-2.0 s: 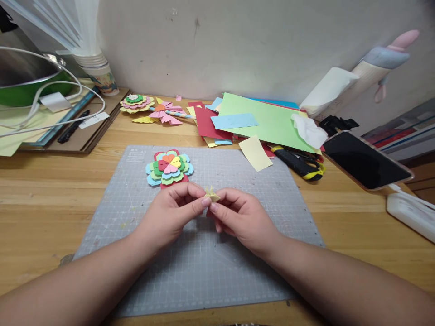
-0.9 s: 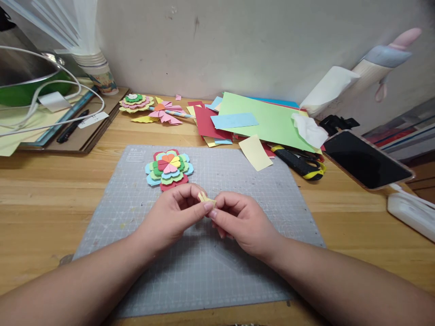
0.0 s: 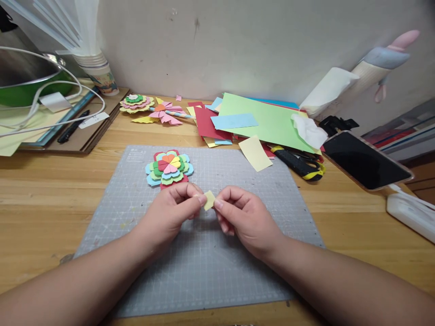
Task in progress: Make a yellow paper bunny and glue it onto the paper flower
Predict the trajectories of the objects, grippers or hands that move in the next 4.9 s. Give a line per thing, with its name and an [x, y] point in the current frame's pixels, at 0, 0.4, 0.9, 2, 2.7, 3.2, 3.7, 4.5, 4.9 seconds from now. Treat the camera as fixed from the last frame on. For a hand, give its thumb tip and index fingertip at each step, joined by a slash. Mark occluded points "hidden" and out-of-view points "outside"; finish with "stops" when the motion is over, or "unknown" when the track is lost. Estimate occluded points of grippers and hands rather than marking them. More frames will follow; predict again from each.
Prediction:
left hand: [209, 197]/[197, 210] [216, 200]/[206, 208] [218, 202]/[211, 211] [214, 205]/[210, 212] [210, 203]/[208, 211] [214, 204]/[206, 203] [213, 198]/[212, 201] [206, 197]/[203, 201] [207, 198]/[206, 203]
right hand: [213, 200]/[220, 212] [211, 202]/[218, 209] [214, 201]/[217, 206] [213, 204]/[218, 204] [217, 207]/[209, 207] [214, 213]/[211, 212] [209, 202]/[210, 207] [209, 202]/[212, 202] [214, 199]/[216, 204]

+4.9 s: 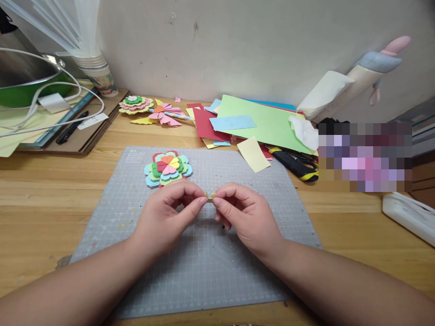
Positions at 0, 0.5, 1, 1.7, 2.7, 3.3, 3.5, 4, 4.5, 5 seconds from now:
left hand: [206, 199]/[205, 204] [203, 204]/[209, 207] [208, 195]/[203, 208] [211, 198]/[202, 205] [213, 201]/[206, 206] [212, 199]/[204, 206] [212, 200]/[204, 207] [216, 201]/[207, 209] [216, 204]/[207, 214] [213, 204]/[200, 217]
right hand: [213, 199]/[214, 204] [221, 194]/[216, 194] [213, 193]/[217, 204] [208, 200]/[211, 211] [209, 201]/[214, 214] [208, 203]/[212, 212] [207, 204]/[213, 213] [208, 205]/[212, 214] [202, 213]/[215, 220] [209, 206]/[216, 214]

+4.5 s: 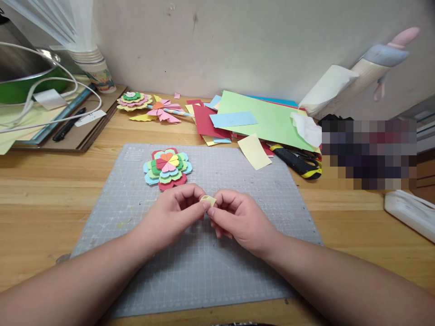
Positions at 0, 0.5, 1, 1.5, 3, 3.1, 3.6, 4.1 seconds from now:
left hand: [216, 202]/[207, 213] [213, 202]/[199, 215] [210, 206]/[197, 215] [209, 202]/[201, 212] [212, 201]/[203, 208] [213, 203]/[205, 209] [210, 201]/[205, 209] [207, 210]/[202, 212]
right hand: [202, 211]/[215, 218] [209, 204]/[216, 212] [211, 210]/[225, 217] [214, 206]/[223, 212] [210, 204]/[217, 212] [209, 203]/[217, 214] [214, 205]/[226, 212] [212, 213]/[226, 220]

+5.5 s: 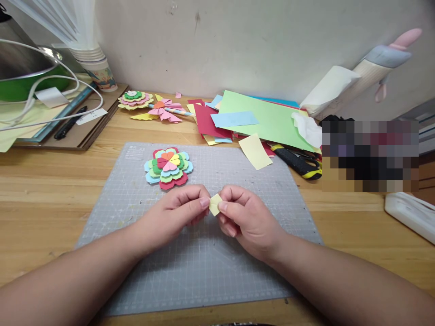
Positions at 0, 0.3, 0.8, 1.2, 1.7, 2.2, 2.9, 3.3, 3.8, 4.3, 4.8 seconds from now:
small yellow folded paper bunny: [215, 205] [214, 208] [211, 214] [212, 206] [214, 207] [213, 213] [214, 217] [215, 204] [209, 215] [214, 200] [215, 202]
left hand: [210, 198]/[200, 217] [212, 204]/[200, 222] [213, 211]/[195, 227] [210, 207]/[195, 224] [215, 206]/[205, 215] [215, 210]/[205, 215] [213, 210]/[198, 217] [212, 202]/[201, 219] [210, 211]/[199, 228] [213, 202]/[204, 218] [208, 202]/[210, 202]
right hand: [213, 204]/[225, 213] [212, 208]/[223, 215] [210, 213]/[222, 222] [208, 210]/[223, 218] [209, 206]/[222, 216] [207, 213]/[221, 223] [209, 219]/[226, 226] [214, 202]/[224, 214] [206, 214]/[218, 224] [212, 201]/[220, 216] [216, 202]/[224, 212]

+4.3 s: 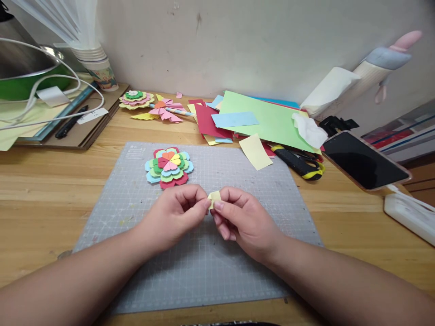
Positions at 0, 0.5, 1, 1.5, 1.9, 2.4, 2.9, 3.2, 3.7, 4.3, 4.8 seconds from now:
left hand: [214, 202]/[204, 217] [208, 201]/[210, 202] [212, 195]/[205, 199] [219, 203]/[206, 209] [220, 209]/[203, 213] [216, 202]/[200, 210] [214, 201]/[200, 211] [213, 197]/[200, 208] [216, 197]/[202, 205] [213, 194]/[205, 202] [213, 194]/[207, 202]
right hand: [212, 201]/[221, 215] [216, 201]/[225, 211] [216, 199]/[217, 198] [217, 201]/[224, 208] [216, 197]/[221, 207] [212, 198]/[221, 205] [212, 199]/[217, 208] [212, 201]/[219, 209] [209, 201]/[215, 209] [213, 199]/[223, 210] [215, 197]/[225, 209]

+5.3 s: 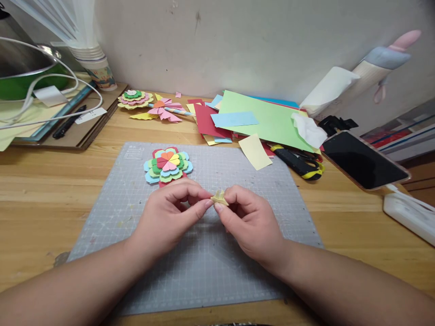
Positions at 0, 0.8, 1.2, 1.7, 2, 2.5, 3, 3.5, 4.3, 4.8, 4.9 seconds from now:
small yellow folded paper bunny: [219, 198] [217, 197] [215, 199] [215, 199] [216, 199] [214, 201] [216, 198] [215, 193] [205, 188] [210, 197] [210, 197]
left hand: [213, 199]/[210, 203] [211, 196]/[201, 214] [207, 197]/[200, 216] [210, 199]/[202, 214] [208, 199]/[198, 215] [212, 203]/[201, 219] [211, 197]/[204, 203] [218, 200]/[207, 205] [208, 190]/[195, 201] [206, 202]/[201, 210] [207, 201]/[201, 209]
right hand: [216, 205]/[228, 218] [212, 201]/[225, 213] [210, 204]/[223, 213] [211, 203]/[226, 215] [211, 203]/[227, 216] [208, 206]/[223, 218] [210, 201]/[224, 214] [209, 204]/[220, 210] [217, 192]/[220, 198] [214, 200]/[216, 203] [214, 199]/[215, 203]

